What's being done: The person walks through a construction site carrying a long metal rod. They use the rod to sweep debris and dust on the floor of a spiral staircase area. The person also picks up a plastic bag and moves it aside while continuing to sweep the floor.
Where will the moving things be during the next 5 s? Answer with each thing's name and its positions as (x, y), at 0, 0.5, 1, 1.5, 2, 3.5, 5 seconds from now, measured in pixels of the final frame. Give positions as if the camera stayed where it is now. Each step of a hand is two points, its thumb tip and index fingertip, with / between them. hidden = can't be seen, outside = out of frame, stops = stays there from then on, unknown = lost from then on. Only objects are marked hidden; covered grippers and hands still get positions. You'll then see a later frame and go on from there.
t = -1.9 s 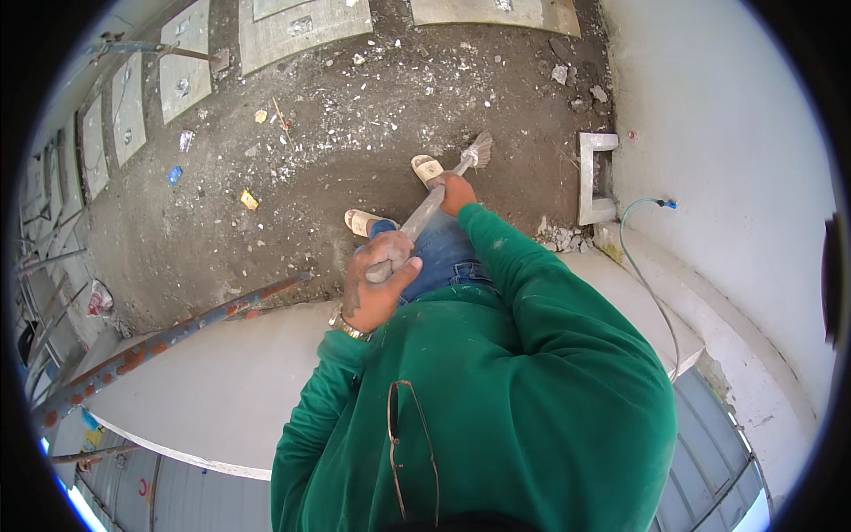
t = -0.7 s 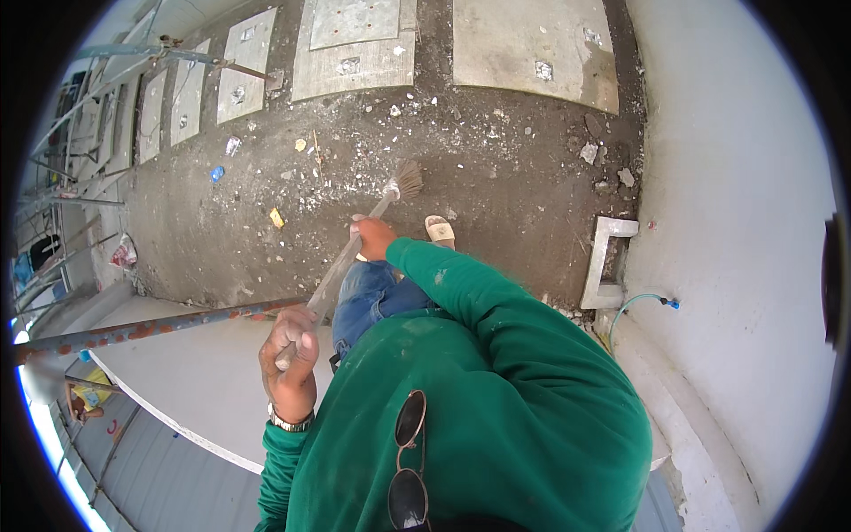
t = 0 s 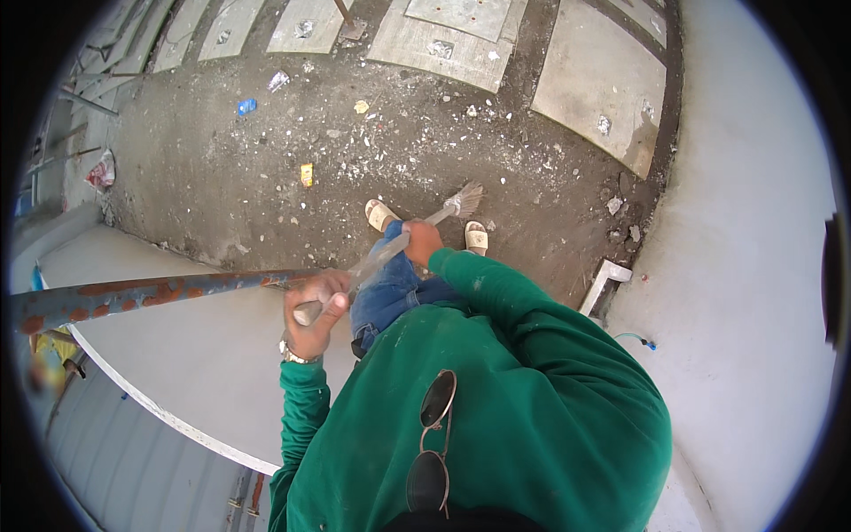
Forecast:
wooden-handled broom: (388, 250) (284, 252) (420, 212) (512, 181) (502, 184) (376, 107) (354, 101)
left hand: (347, 296)/(331, 311) (249, 394)/(228, 381) (390, 254)/(383, 260) (665, 311)/(572, 272) (546, 218)/(525, 218) (508, 46)/(384, 92) (273, 122)/(290, 126)
right hand: (404, 239)/(404, 234) (317, 235)/(311, 225) (429, 203)/(431, 198) (466, 192)/(459, 179) (480, 185)/(477, 181) (377, 136)/(368, 130) (387, 103)/(388, 99)

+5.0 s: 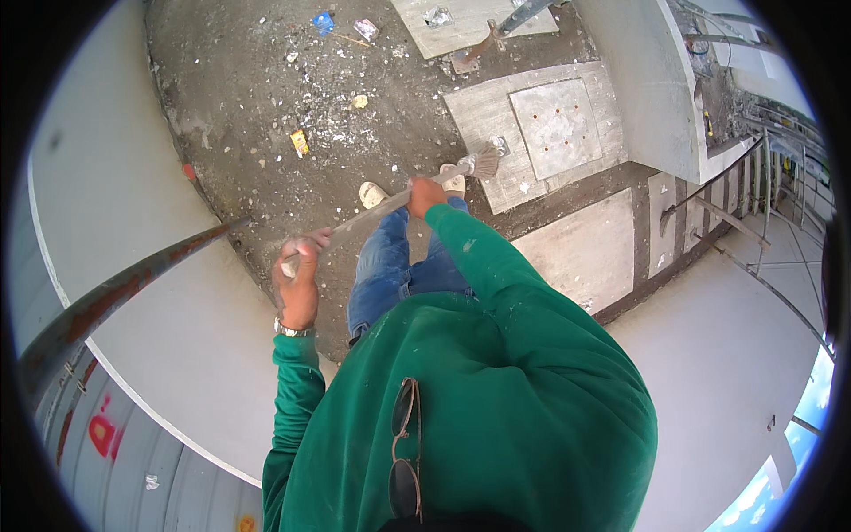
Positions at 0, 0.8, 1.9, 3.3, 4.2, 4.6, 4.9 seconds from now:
wooden-handled broom: (386, 209) (396, 154) (420, 164) (496, 118) (464, 146) (321, 18) (345, 15)
left hand: (311, 243)/(321, 248) (413, 234)/(393, 224) (435, 142)/(415, 139) (483, 108)/(470, 110) (462, 139)/(450, 142) (335, 28)/(328, 29) (356, 48)/(351, 49)
right hand: (409, 196)/(413, 191) (394, 138)/(386, 135) (495, 194)/(475, 147) (549, 103)/(547, 105) (490, 96)/(484, 96) outside outside

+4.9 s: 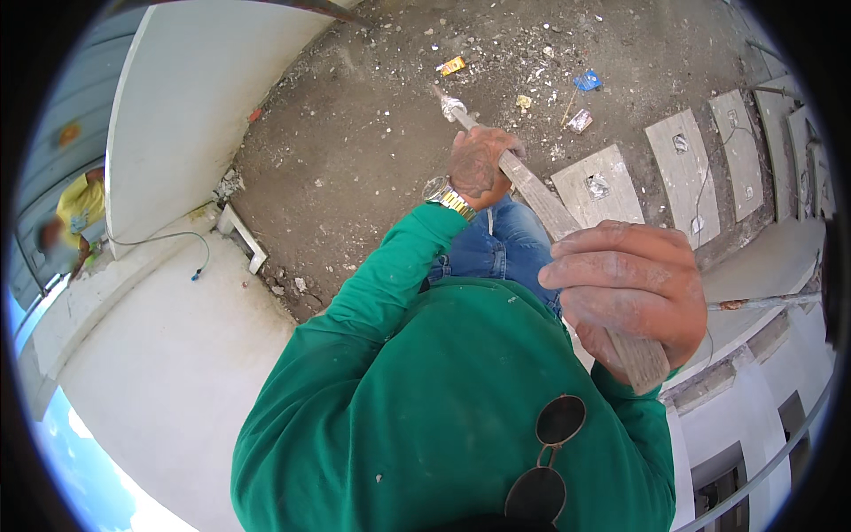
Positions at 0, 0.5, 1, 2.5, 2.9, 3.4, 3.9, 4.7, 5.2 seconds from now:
wooden-handled broom: (525, 184) (507, 97) (489, 50) outside outside hidden hidden hidden hidden
left hand: (517, 161)/(517, 157) (490, 110)/(490, 101) (476, 89)/(487, 80) outside outside outside unknown
right hand: (568, 307)/(581, 295) (562, 97)/(566, 87) (636, 76)/(646, 70) unknown

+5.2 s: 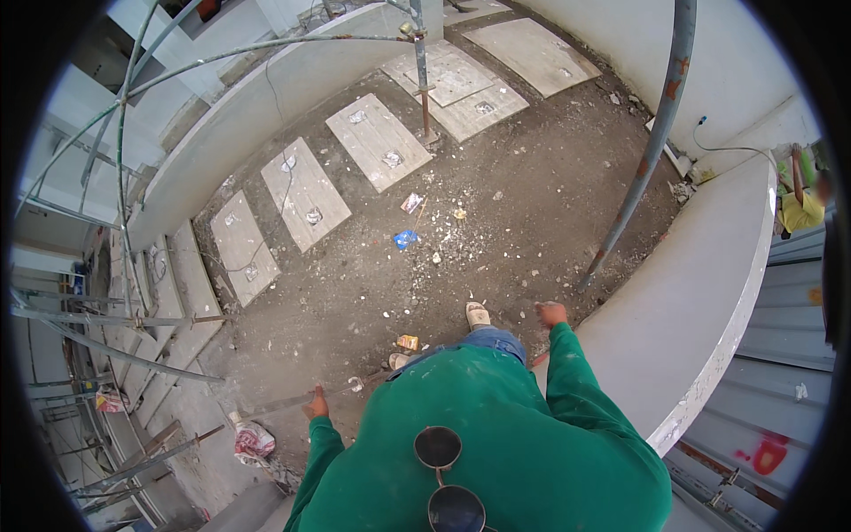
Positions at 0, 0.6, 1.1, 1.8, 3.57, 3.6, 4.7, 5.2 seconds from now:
wooden-handled broom: (295, 402) (355, 319) (380, 161) (466, 121) (516, 170) (509, 173) (477, 243) (364, 351)
left hand: (319, 383)/(315, 389) (367, 298)/(357, 308) (406, 160)/(395, 171) (479, 117)/(473, 123) (529, 167)/(511, 169) (527, 171)/(511, 172) (464, 245)/(455, 252) (364, 363)/(351, 378)
right hand: (537, 307)/(537, 308) (582, 315)/(578, 320) (517, 201)/(519, 201) (455, 134)/(458, 130) (504, 189)/(510, 183) (501, 192)/(507, 185) (482, 250)/(487, 242) (380, 347)/(375, 339)

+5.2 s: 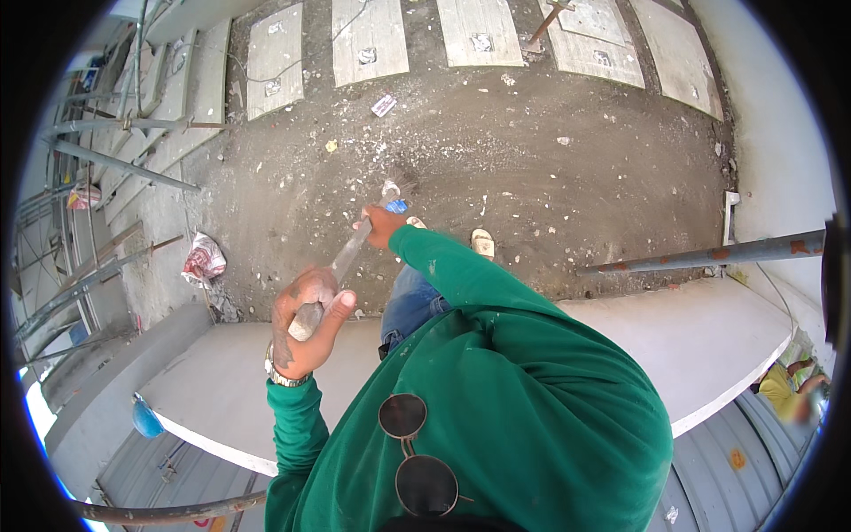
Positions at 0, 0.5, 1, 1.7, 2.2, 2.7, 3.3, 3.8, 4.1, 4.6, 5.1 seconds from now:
wooden-handled broom: (352, 246) (502, 283) (397, 278) (346, 263) (378, 213) (333, 199) (391, 149) (261, 209) (222, 189) (255, 169) (280, 97)
left hand: (353, 295)/(331, 308) (481, 338)/(463, 335) (420, 377)/(396, 378) (312, 324)/(307, 334) (309, 267)/(299, 274) (320, 243)/(304, 257) (329, 188)/(316, 195) (210, 247)/(202, 259) (112, 247)/(134, 268) (202, 164)/(195, 187) (195, 99)/(204, 112)
right hand: (369, 233)/(367, 223) (504, 271)/(508, 260) (391, 258)/(392, 251) (368, 245)/(370, 236) (408, 207)/(411, 195) (337, 207)/(335, 203) (428, 152)/(427, 147) (302, 204)/(300, 200) (292, 173)/(288, 171) (294, 178)/(290, 174) (334, 96)/(331, 96)

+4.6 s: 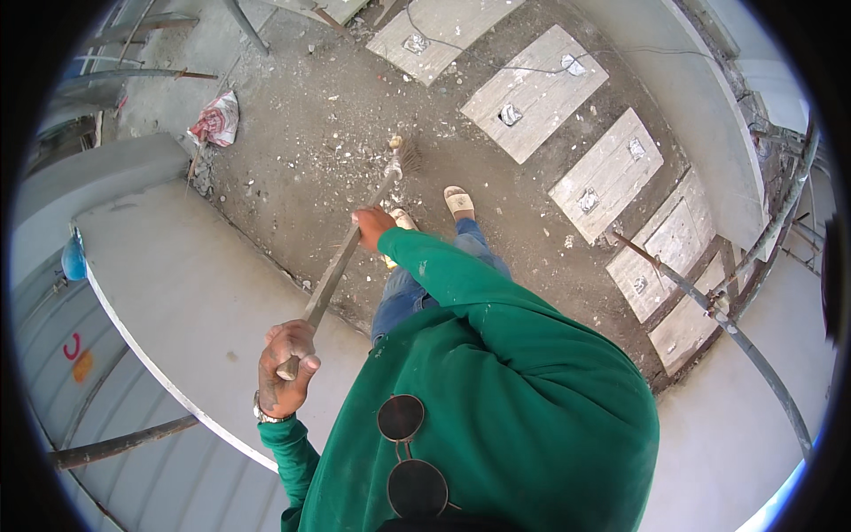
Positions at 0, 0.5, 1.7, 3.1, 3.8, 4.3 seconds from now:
wooden-handled broom: (343, 257) (424, 229) (296, 89) (274, 46) (423, 115) (455, 191)
left hand: (330, 363)/(309, 364) (361, 278)/(358, 286) (220, 63)/(218, 87) outside (499, 96)/(479, 90) (509, 197)/(500, 179)
right hand: (359, 231)/(359, 222) (457, 211)/(454, 204) (345, 95)/(336, 97) (542, 177)/(546, 183) (495, 312)/(493, 313) (392, 364)/(389, 364)

